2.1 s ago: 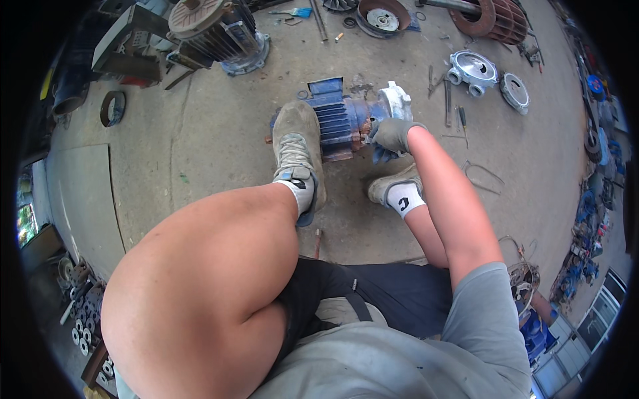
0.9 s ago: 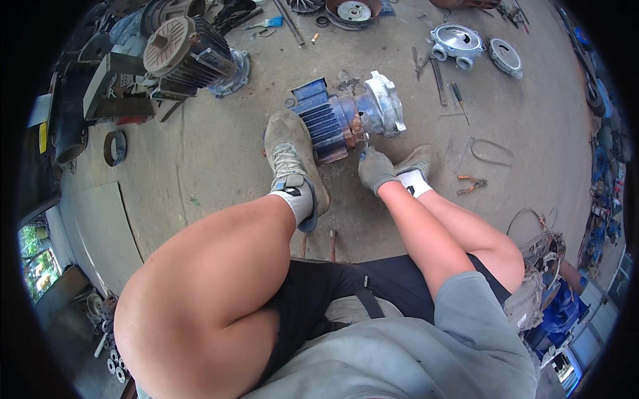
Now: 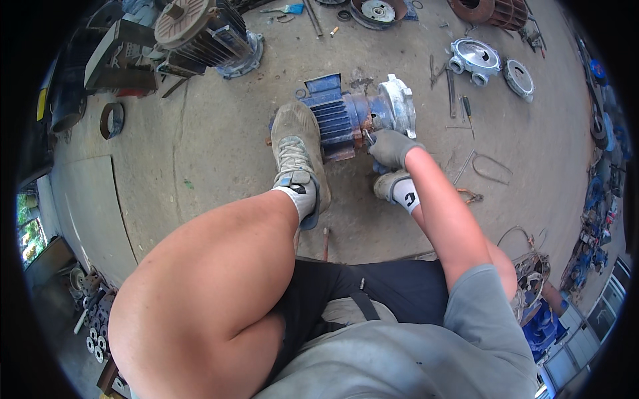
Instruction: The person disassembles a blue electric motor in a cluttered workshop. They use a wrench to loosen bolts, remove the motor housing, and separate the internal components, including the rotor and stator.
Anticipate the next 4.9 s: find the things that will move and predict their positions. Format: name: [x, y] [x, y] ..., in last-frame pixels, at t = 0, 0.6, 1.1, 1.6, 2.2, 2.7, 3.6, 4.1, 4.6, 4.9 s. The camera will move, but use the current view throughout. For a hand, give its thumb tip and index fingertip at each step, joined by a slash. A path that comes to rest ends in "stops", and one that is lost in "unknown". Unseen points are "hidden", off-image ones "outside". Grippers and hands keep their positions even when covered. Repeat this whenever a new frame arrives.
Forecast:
silver open-end wrench: [370, 140] [358, 160] [364, 133] [364, 131] [365, 130] [364, 129] stops
left hand: [272, 311]/[334, 256] [260, 370]/[325, 324] [303, 355]/[376, 292] [240, 366]/[307, 337] [249, 352]/[318, 334] [277, 307]/[338, 279] [290, 256]/[341, 224] [293, 251]/[340, 221] [295, 249]/[341, 219] [295, 254]/[344, 226]
right hand: [371, 150]/[370, 155] [360, 124]/[358, 136] [358, 127]/[357, 138] [357, 126]/[356, 137] [354, 129]/[353, 139] [355, 125]/[354, 133] [348, 127]/[349, 135] [350, 122]/[350, 133] [346, 125]/[347, 132] [353, 126]/[353, 134]

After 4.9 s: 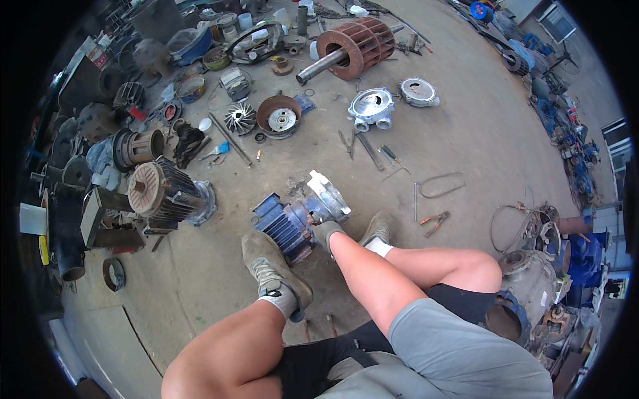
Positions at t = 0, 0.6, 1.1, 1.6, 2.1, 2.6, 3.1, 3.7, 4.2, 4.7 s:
silver open-end wrench: [313, 223] [319, 225] [320, 226] [321, 238] [312, 231] stops
left hand: [261, 325]/[277, 300] [240, 374]/[258, 352] [242, 367]/[262, 344] [258, 374]/[279, 341] [256, 363]/[275, 318] [235, 369]/[243, 313] [265, 362]/[277, 313] [261, 359]/[274, 305] [266, 361]/[279, 312] [238, 372]/[248, 335]
right hand: [307, 225]/[312, 231] [312, 225]/[314, 231] [311, 227]/[310, 222] [317, 234]/[315, 206] [318, 230]/[314, 224] [315, 229]/[314, 227] [313, 226]/[313, 224] stops

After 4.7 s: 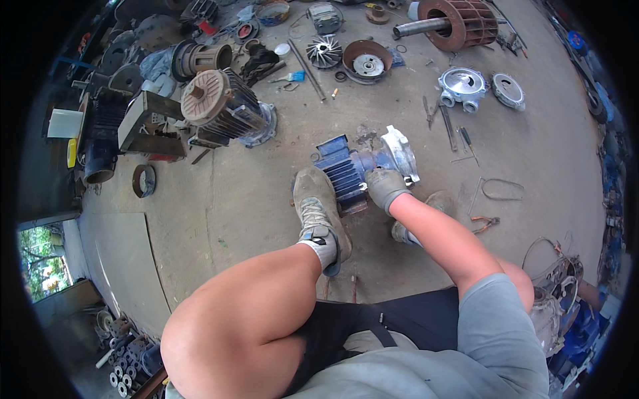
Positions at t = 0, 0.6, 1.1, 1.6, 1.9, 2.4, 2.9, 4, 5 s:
silver open-end wrench: [366, 186] [363, 183] [362, 187] [366, 185] [377, 135] [389, 201] [405, 192] [432, 74] [368, 155]
left hand: [271, 335]/[303, 296] [270, 338]/[306, 295] [272, 344]/[324, 283] [288, 322]/[320, 276] [280, 289]/[294, 260] [245, 229]/[247, 225] [103, 195]/[117, 123] [351, 118]/[344, 124] [349, 165]/[324, 152]
right hand: [372, 180]/[371, 179] [369, 181]/[367, 177] [368, 181]/[366, 173] [373, 182]/[371, 174] [381, 137]/[387, 125] [376, 200]/[377, 202] [408, 217]/[395, 188] [444, 76]/[416, 85] [357, 120]/[353, 130]

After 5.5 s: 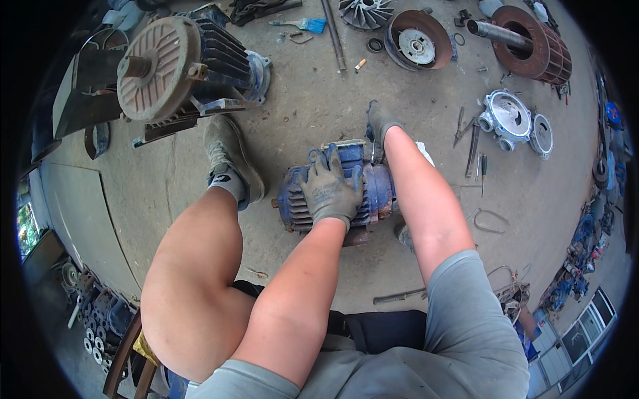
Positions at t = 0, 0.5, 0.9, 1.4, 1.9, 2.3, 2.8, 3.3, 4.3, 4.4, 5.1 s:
silver open-end wrench: [373, 150] [378, 148] [376, 150] [380, 151] [380, 151] [376, 150] [380, 161] [389, 134] [378, 177] [384, 177] [362, 154]
left hand: [357, 176]/[328, 148] [358, 172]/[329, 144] [359, 170]/[330, 144] [361, 170]/[333, 144] [360, 169]/[333, 144] [360, 166]/[333, 141] [359, 169]/[331, 144] [349, 172]/[324, 145] stops
right hand: [369, 104]/[362, 117] [379, 100]/[375, 110] [373, 102]/[367, 111] [378, 105]/[375, 111] [379, 104]/[380, 107] [388, 130]/[384, 131] [378, 162]/[380, 154] [378, 137]/[381, 141] [370, 165]/[373, 156] [374, 172]/[376, 160] [370, 162]/[369, 161]

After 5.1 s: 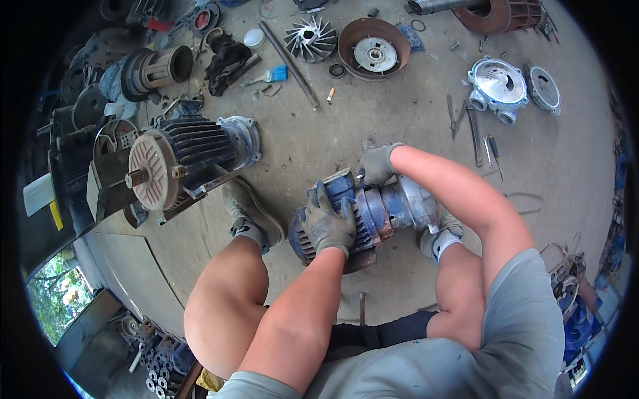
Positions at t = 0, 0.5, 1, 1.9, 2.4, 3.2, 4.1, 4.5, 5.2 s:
left hand: [345, 202]/[316, 183] [346, 202]/[317, 183] [347, 201]/[317, 183] [324, 196]/[306, 195] [326, 198]/[311, 196] [327, 198]/[312, 194] [331, 198]/[314, 192] stops

